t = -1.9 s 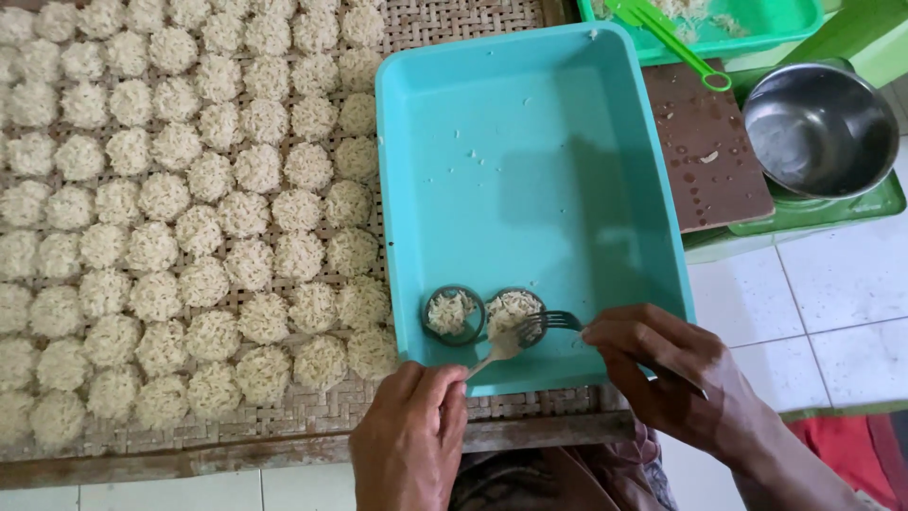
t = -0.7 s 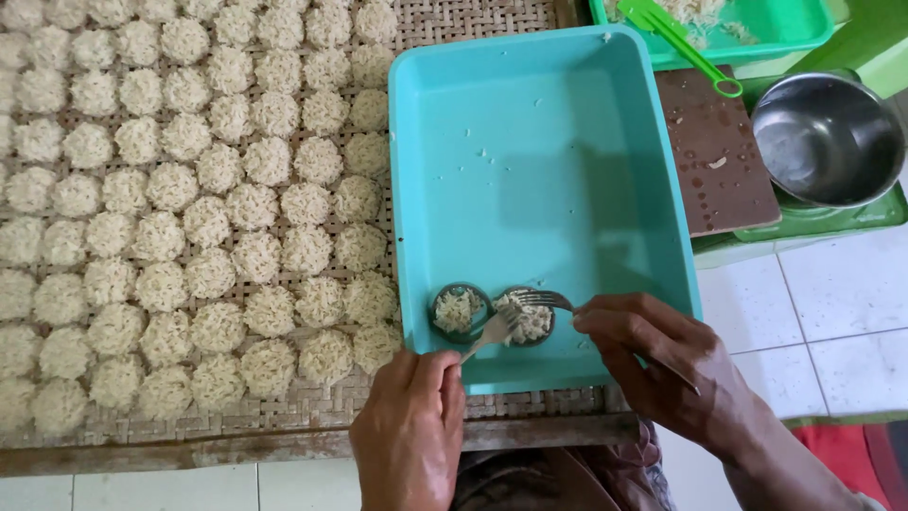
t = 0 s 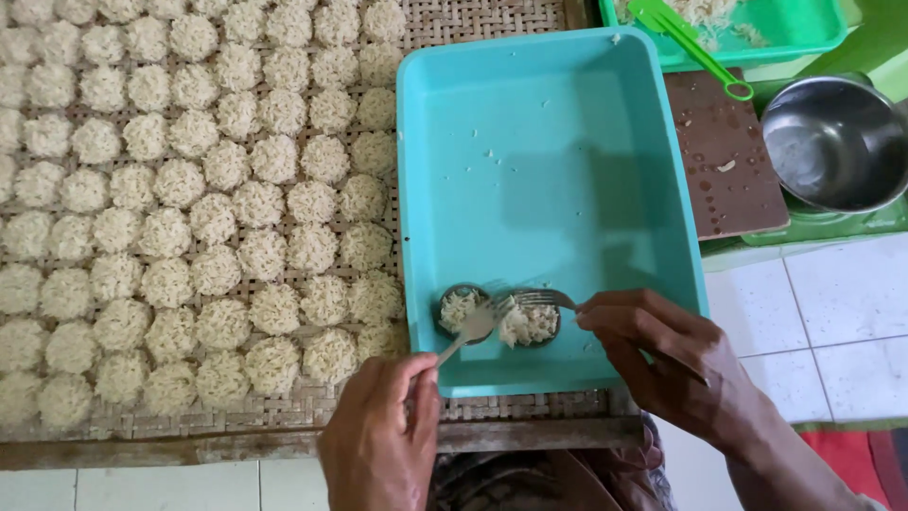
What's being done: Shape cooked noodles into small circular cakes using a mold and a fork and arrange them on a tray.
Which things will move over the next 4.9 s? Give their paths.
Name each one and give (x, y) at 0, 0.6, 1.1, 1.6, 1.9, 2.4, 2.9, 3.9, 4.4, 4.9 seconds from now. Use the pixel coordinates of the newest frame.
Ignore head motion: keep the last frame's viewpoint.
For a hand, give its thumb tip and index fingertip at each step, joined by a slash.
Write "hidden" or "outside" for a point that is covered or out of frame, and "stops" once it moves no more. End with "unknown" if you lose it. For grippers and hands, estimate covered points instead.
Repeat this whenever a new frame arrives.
light silver fork: (457, 345) (468, 346) (468, 347) (456, 367) (469, 357) (473, 352) (478, 351) (449, 374) (470, 362) (475, 359)
dark metal fork: (587, 312) (589, 309) (576, 321) (594, 318) (591, 321) (587, 319) (575, 310) (582, 329) (592, 331) (592, 308)
left hand: (431, 378)/(424, 367) (445, 381)/(445, 367) (446, 376)/(450, 363) (427, 399)/(426, 390) (442, 387)/(443, 376) (449, 385)/(449, 376) (453, 382)/(454, 374) (416, 407)/(417, 398) (444, 393)/(443, 380) (449, 390)/(448, 379)
right hand: (600, 339)/(584, 322) (603, 335)/(590, 320) (592, 346)/(580, 329) (610, 340)/(596, 327) (608, 342)/(591, 330) (600, 344)/(586, 328) (585, 332)/(573, 316) (596, 359)/(580, 340) (607, 353)/(592, 338) (605, 325)/(593, 312)

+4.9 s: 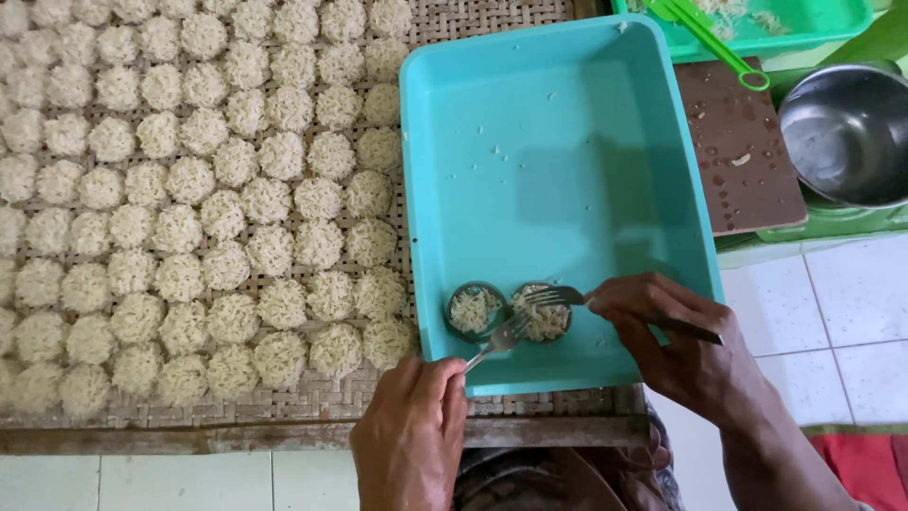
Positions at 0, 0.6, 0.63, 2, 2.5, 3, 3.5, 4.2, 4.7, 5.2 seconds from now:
light silver fork: (482, 353) (486, 347) (485, 345) (477, 350) (477, 350) (484, 357) (482, 359) (477, 361) (484, 362) (423, 351)
dark metal fork: (600, 304) (598, 308) (605, 307) (581, 299) (599, 309) (618, 315) (630, 322) (608, 334) (598, 340) (571, 311)
left hand: (455, 384)/(455, 374) (461, 375)/(461, 363) (460, 376)/(460, 362) (452, 384)/(452, 371) (453, 383)/(451, 371) (458, 386)/(458, 373) (454, 389)/(457, 377) (445, 389)/(443, 376) (454, 394)/(456, 381) (393, 397)/(388, 383)
right hand: (613, 321)/(601, 308) (612, 328)/(600, 314) (620, 326)/(609, 311) (592, 322)/(577, 308) (612, 328)/(598, 316) (635, 337)/(621, 321) (641, 343)/(628, 325) (622, 357)/(609, 342) (617, 367)/(598, 352) (592, 339)/(572, 323)

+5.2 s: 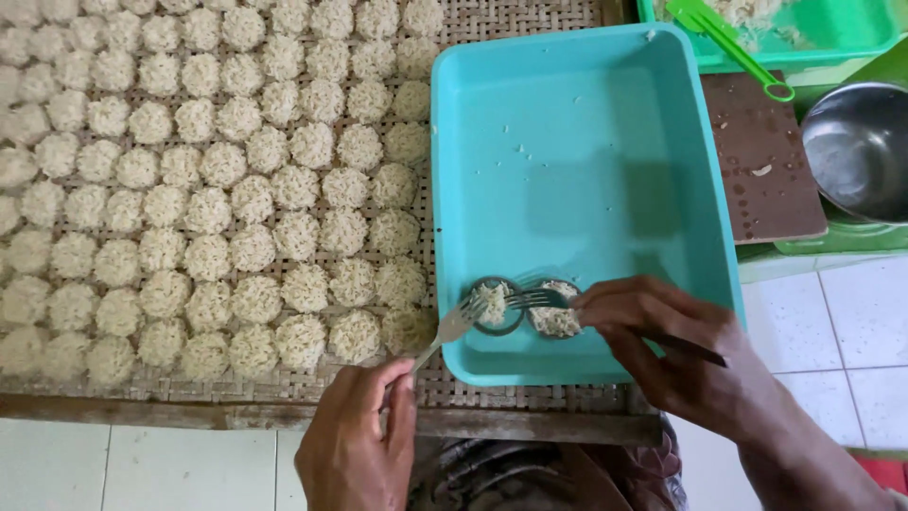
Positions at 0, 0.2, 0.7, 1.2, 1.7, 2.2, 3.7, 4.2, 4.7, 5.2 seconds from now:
light silver fork: (436, 343) (435, 354) (455, 356) (450, 346) (455, 349) (458, 350) (443, 353) (417, 358) (443, 354) (449, 358)
dark metal fork: (585, 307) (538, 307) (543, 287) (540, 300) (552, 307) (544, 287) (546, 301) (535, 314) (554, 298) (548, 303)
left hand: (405, 388)/(401, 373) (407, 390)/(406, 376) (429, 391)/(428, 378) (424, 382)/(425, 370) (432, 382)/(430, 371) (436, 382)/(436, 369) (416, 389)/(417, 372) (391, 400)/(388, 380) (417, 392)/(417, 373) (422, 394)/(422, 376)
right hand: (605, 335)/(586, 317) (551, 321)/(536, 309) (549, 302)/(536, 297) (559, 316)/(544, 307) (565, 325)/(551, 316) (551, 302)/(540, 295) (555, 313)/(548, 306) (547, 329)/(535, 321) (566, 306)/(558, 301) (559, 313)/(550, 304)

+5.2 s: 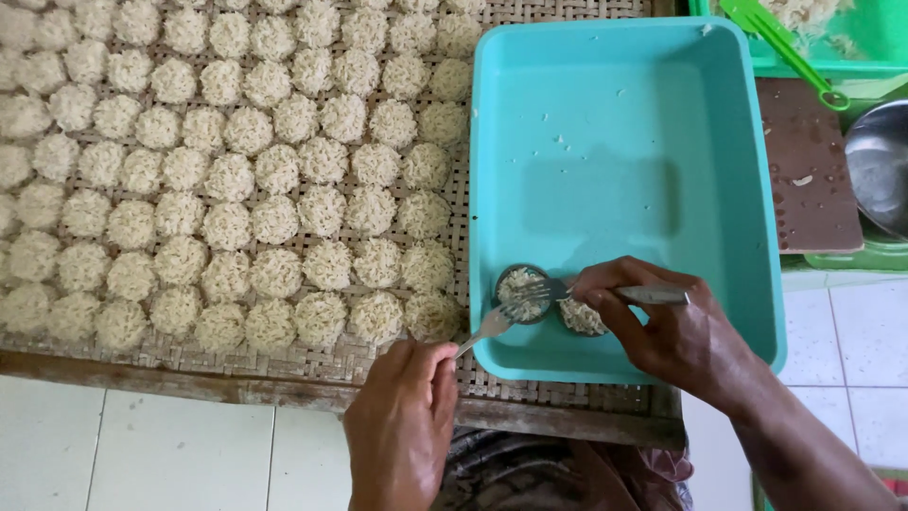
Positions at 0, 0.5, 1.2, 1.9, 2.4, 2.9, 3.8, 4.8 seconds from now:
light silver fork: (474, 339) (471, 340) (467, 337) (470, 329) (480, 317) (473, 323) (472, 329) (472, 333)
dark metal fork: (585, 291) (595, 297) (563, 292) (572, 284) (594, 290) (598, 287) (579, 291) (600, 303)
left hand: (445, 374)/(446, 355) (443, 375)/(444, 358) (439, 371)/(440, 354) (444, 362)/(445, 343) (457, 349)/(456, 333) (443, 355)/(445, 338) (442, 359)/(444, 342) (444, 367)/(446, 349)
right hand: (595, 302)/(586, 292) (604, 311)/(596, 303) (572, 303)/(560, 295) (583, 297)/(575, 290) (604, 312)/(595, 299) (601, 304)/(597, 292) (589, 304)/(578, 297) (611, 322)/(604, 310)

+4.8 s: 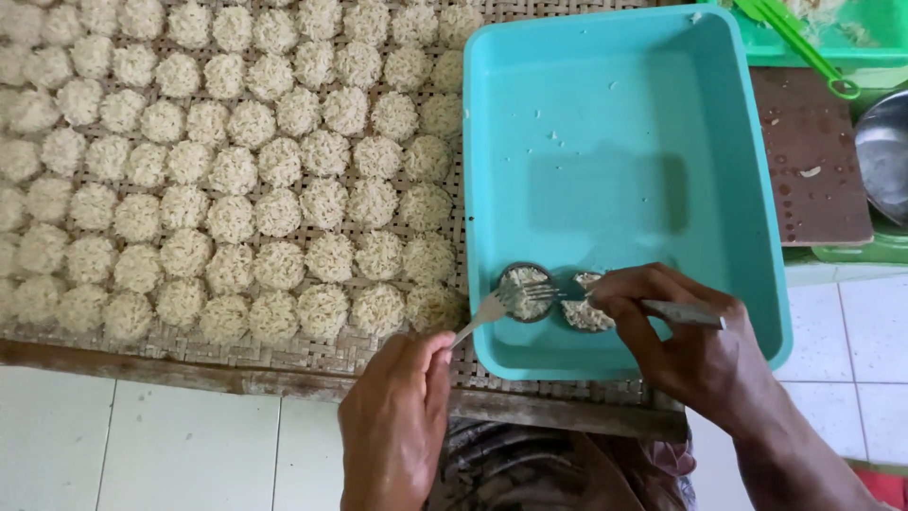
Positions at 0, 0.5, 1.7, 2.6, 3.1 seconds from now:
light silver fork: (471, 326) (469, 319) (482, 335) (495, 330) (504, 329)
dark metal fork: (599, 297) (599, 327) (619, 288) (598, 303) (607, 291)
left hand: (443, 361)/(445, 342) (444, 354)/(445, 335) (450, 373)/(456, 349) (467, 363)/(469, 348) (477, 362)/(482, 344)
right hand: (610, 317)/(603, 305) (617, 343)/(596, 326) (622, 307)/(619, 293) (608, 333)/(600, 316) (616, 319)/(608, 305)

